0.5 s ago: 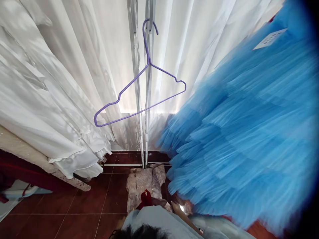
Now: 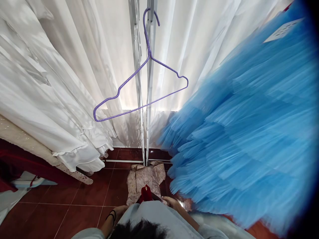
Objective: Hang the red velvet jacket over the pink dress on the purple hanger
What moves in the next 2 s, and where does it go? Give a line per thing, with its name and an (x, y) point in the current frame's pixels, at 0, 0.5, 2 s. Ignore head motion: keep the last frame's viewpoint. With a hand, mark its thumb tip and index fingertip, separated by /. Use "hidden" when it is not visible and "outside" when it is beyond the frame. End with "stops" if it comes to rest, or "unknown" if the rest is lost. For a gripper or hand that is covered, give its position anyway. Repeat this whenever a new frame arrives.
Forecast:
pink brocade dress: hidden (144, 171) (156, 134)

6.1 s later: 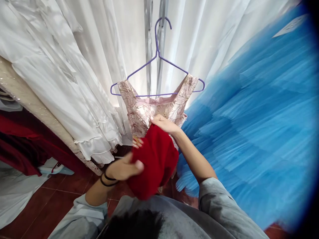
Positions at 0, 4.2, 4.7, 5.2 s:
red velvet jacket: (154, 159) (175, 118) (153, 84) (153, 92)
left hand: (138, 159)/(142, 152) (124, 90)/(125, 96) (98, 64)/(93, 66) (138, 97)/(135, 106)
right hand: (151, 120)/(160, 130) (181, 102)/(178, 103) (204, 66)/(200, 64) (187, 97)/(189, 80)

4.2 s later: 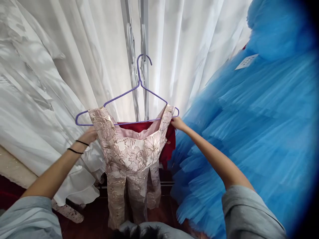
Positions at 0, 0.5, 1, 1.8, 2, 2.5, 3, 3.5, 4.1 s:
red velvet jacket: (165, 141) (139, 109) (140, 121) (142, 139) (142, 136) (139, 135) (142, 136) stops
left hand: (107, 117)/(109, 122) (74, 93)/(68, 94) (123, 129)/(118, 140) (135, 119)/(141, 118) (126, 94)/(127, 94) (119, 88)/(120, 91) (129, 97)/(129, 96) (126, 97)/(128, 104) (136, 119)/(137, 124)
right hand: (170, 122)/(166, 123) (186, 92)/(182, 88) (175, 123)/(174, 106) (154, 126)/(154, 105) (156, 115)/(162, 96) (155, 103)/(148, 98) (131, 108)/(126, 103) (167, 97)/(167, 106) (155, 134)/(161, 134)

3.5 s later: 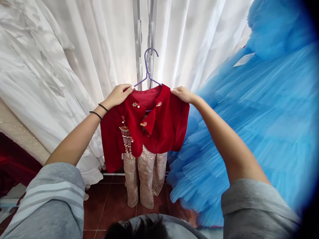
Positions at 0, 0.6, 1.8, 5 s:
left hand: (135, 86)/(135, 93) (142, 106)/(143, 111) (132, 104)/(127, 110) (106, 116)/(99, 107)
right hand: (169, 89)/(169, 97) (157, 121)/(162, 122) unknown

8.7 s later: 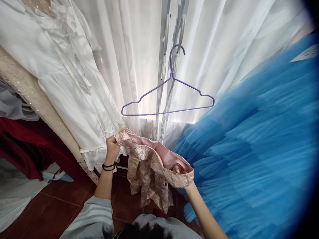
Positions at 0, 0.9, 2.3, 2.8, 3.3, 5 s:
pink brocade dress: (151, 169) (166, 153) (170, 147) stops
red velvet jacket: hidden hidden (163, 214) (161, 206) (159, 198) (193, 182)
left hand: (127, 139)/(124, 135) (138, 104)/(132, 103) unknown
right hand: (176, 162)/(176, 170) (209, 128)/(209, 126) (187, 168)/(185, 169) unknown

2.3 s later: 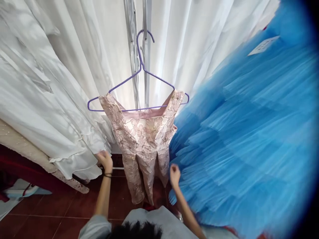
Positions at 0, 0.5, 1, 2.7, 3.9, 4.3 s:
red velvet jacket: (149, 208) (146, 200) (144, 194) (173, 173) hidden hidden

